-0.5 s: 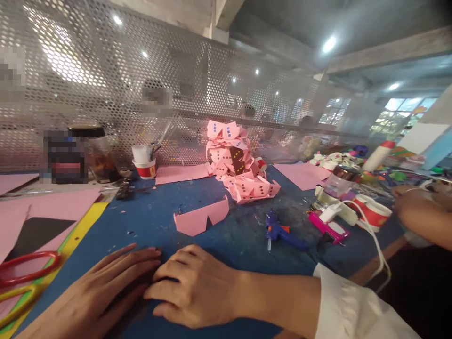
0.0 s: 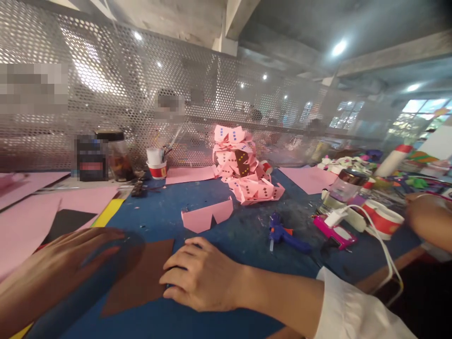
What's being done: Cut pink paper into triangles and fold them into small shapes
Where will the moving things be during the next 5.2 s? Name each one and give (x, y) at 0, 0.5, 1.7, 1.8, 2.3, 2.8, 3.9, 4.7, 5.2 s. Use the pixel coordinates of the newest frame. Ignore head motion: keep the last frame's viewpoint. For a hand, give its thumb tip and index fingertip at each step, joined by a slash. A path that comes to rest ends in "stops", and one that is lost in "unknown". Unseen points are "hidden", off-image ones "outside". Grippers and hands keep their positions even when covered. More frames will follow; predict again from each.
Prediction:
red and yellow handled scissors: hidden hidden (56, 268) (56, 269) (45, 279) (55, 277) (54, 268) (34, 268) outside
right hand: (163, 299)/(164, 282) (163, 296)/(164, 280) (171, 291)/(162, 285) (171, 291)/(161, 285) stops

